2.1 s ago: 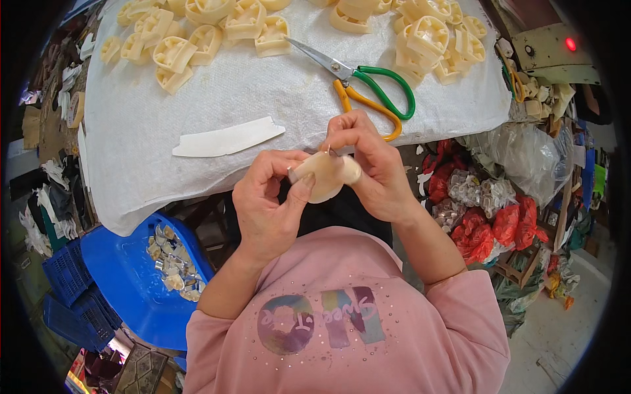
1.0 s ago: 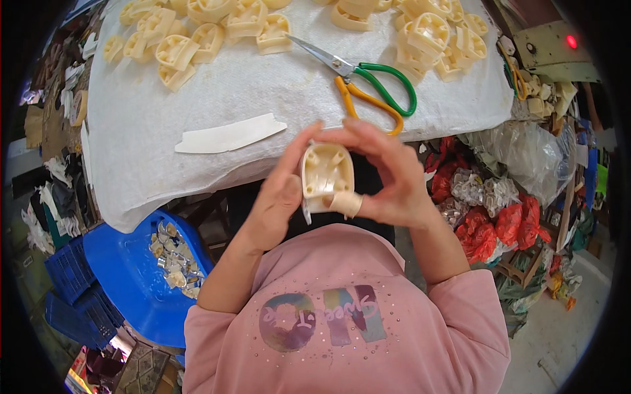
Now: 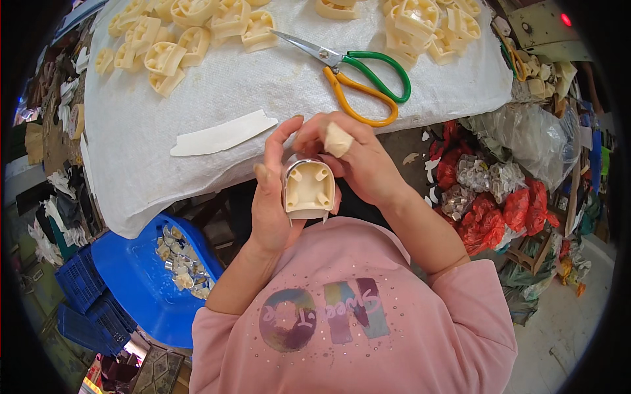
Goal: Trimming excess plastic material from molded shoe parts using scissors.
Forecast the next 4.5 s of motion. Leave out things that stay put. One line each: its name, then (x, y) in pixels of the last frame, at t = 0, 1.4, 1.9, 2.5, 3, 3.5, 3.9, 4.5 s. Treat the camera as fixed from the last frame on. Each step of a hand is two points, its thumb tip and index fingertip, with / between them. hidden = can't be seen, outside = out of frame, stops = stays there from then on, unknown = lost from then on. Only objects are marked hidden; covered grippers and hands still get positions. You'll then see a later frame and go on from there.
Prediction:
cream plastic heel with silver wrap: (310, 188) (288, 161) (300, 160) (318, 179) (315, 163) (307, 160) (308, 152) (305, 152)
left hand: (254, 166)/(308, 122) (215, 154)/(273, 112) (327, 188)/(288, 124) (325, 187)/(308, 147) (326, 173)/(298, 139) (311, 165)/(304, 125) (316, 158)/(294, 120) (294, 169)/(309, 143)
right hand: (323, 132)/(301, 142) (327, 152)/(323, 104) (333, 152)/(317, 125) (317, 144)/(318, 143) (328, 136)/(309, 132) (317, 155)/(314, 111) (336, 138)/(313, 114) (325, 156)/(317, 104)

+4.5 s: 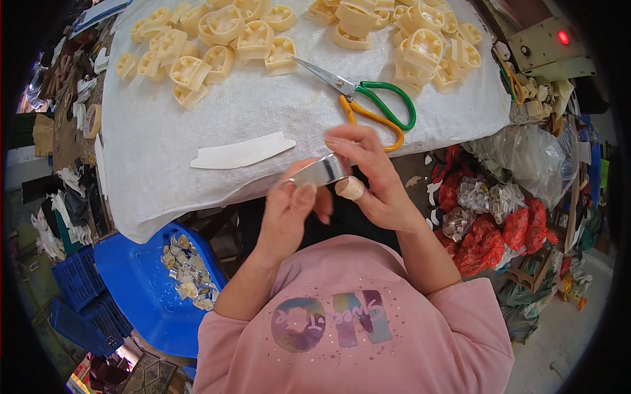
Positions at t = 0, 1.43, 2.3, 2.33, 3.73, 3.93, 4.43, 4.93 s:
cream plastic heel with silver wrap: (319, 172) (336, 194) (326, 193) (326, 192) (308, 169) (296, 165) (290, 164) (291, 165)
scissors with green and yellow handles: (355, 93) (355, 93) (355, 93) (355, 93) (353, 93) (363, 100) (372, 205) (368, 201)
left hand: (311, 187)/(322, 164) (321, 201)/(329, 201) (317, 206)/(317, 204) (316, 204)/(316, 202) (317, 199)/(301, 174) (306, 191)/(294, 171) (300, 184)/(297, 176) (301, 185)/(298, 177)
right hand: (338, 177)/(332, 130) (331, 156)/(312, 168) (349, 206)/(340, 188) (347, 203)/(339, 186) (388, 122)/(372, 89) (383, 141)/(376, 97) (370, 238)/(360, 201) (364, 234)/(353, 201)

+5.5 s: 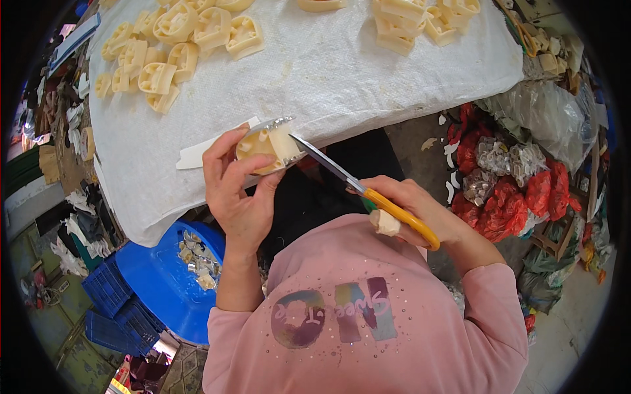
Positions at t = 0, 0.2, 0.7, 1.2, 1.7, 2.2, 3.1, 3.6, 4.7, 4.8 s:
cream plastic heel with silver wrap: (267, 147) (262, 152) (258, 157) (272, 162) (277, 164) (278, 146) (312, 104) (319, 104) (192, 250) (195, 255)
scissors with green and yellow handles: (365, 191) (388, 183) (385, 188) (386, 184) (390, 181) (411, 119) (420, 68) (431, 44) (338, 44) (336, 44)
left hand: (285, 169)/(272, 160) (277, 177)/(260, 164) (268, 182)/(260, 168) (273, 183)/(276, 173) (278, 185)/(281, 173) (284, 170)/(279, 156) (307, 130)/(320, 107) (308, 132)/(320, 106) (203, 260)/(193, 257) (205, 265)/(195, 261)
right hand: (371, 230)/(356, 191) (392, 216)/(378, 164) (404, 214)/(384, 166) (415, 199)/(387, 159) (416, 192)/(398, 160) (427, 163)/(414, 119) (411, 89)/(399, 47) (386, 62)/(382, 27) (360, 77)/(352, 41) (363, 76)/(355, 40)

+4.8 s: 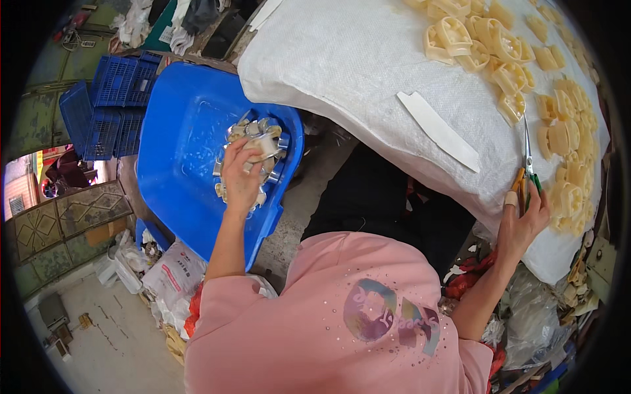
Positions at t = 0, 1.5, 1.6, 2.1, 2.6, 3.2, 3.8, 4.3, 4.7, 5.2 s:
scissors with green and yellow handles: (528, 172) (540, 180) stops
white-backed silver strip: (437, 132) (422, 116) (424, 117) (533, 132) (431, 97) (432, 103) (441, 128) (477, 168) (483, 180) (457, 172)
cream plastic heel block: (486, 34) (486, 34) (486, 34) (486, 34) (486, 34) (526, 78) (512, 142) (496, 219) (496, 220) (476, 204)
left hand: (260, 164)/(258, 152) (419, 156)/(433, 146) (418, 158)/(434, 147) (435, 152)/(443, 141) (415, 83)/(440, 85) (420, 89)/(441, 94) (427, 114)/(448, 116) (473, 166)/(491, 166) (482, 176)/(497, 174) (460, 173)/(470, 172)
right hand: (515, 198)/(534, 181) (439, 143)/(439, 134) (444, 142)/(445, 132) (537, 174)/(548, 173) (503, 75)/(519, 54) (529, 92)/(529, 70) (505, 161)/(524, 138) (492, 216)/(520, 223) (492, 215)/(520, 221) (473, 214)/(496, 203)

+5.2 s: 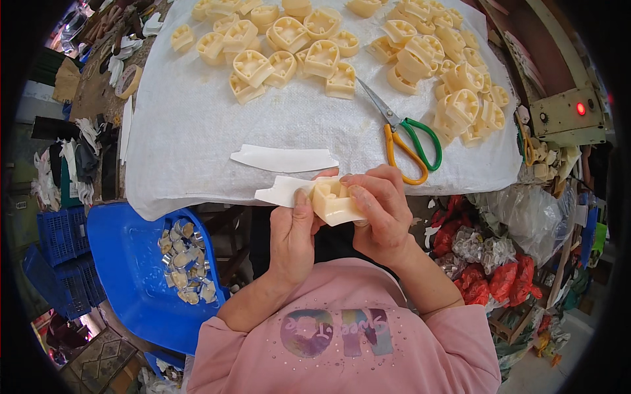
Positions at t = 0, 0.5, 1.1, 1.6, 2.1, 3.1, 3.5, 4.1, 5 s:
white-backed silver strip: (294, 192) (309, 188) (324, 192) (325, 207) (327, 197) (340, 210) (342, 215) (354, 169) (359, 191)
cream plastic heel block: (337, 201) (336, 195) (339, 194) (343, 197) (342, 207) (354, 213) (359, 217) (329, 187) (361, 205)
left hand: (298, 191)/(324, 174) (294, 187)/(306, 178) (318, 193)/(321, 183) (313, 197)/(332, 178) (333, 205)/(351, 194) (345, 209)/(338, 204) (359, 219)/(347, 211) (329, 204)/(319, 203) (351, 224)/(357, 218)
right hand: (350, 207)/(347, 190) (354, 215)/(336, 204) (359, 211)/(345, 199) (356, 210)/(343, 201) (353, 223)/(340, 214) (368, 222)/(354, 206) (370, 220)/(357, 207) (386, 217)/(405, 184) (388, 212)/(367, 198)

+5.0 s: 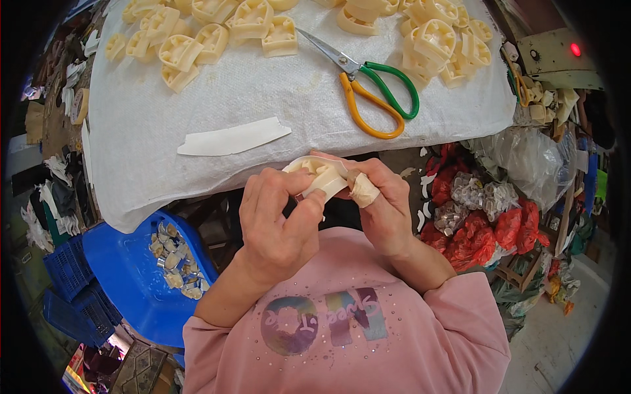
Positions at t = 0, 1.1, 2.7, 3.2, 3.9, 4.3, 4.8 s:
white-backed silver strip: (315, 160) (317, 164) (319, 156) (330, 160) (312, 171) (339, 168) (303, 186)
cream plastic heel block: (317, 177) (318, 185) (318, 167) (324, 184) (335, 185) (320, 167) (328, 182)
left hand: (314, 200)/(317, 193) (314, 200)/(313, 204) (316, 177)/(306, 178) (319, 180)/(310, 175) (330, 179)/(324, 172) (321, 182)/(314, 179) (290, 189)/(307, 129)
right hand: (355, 180)/(327, 166) (331, 195)/(312, 144) (340, 165)/(334, 161) (333, 174)/(332, 161) (339, 158)/(341, 156) (351, 154)/(339, 126) (326, 207)/(334, 124)

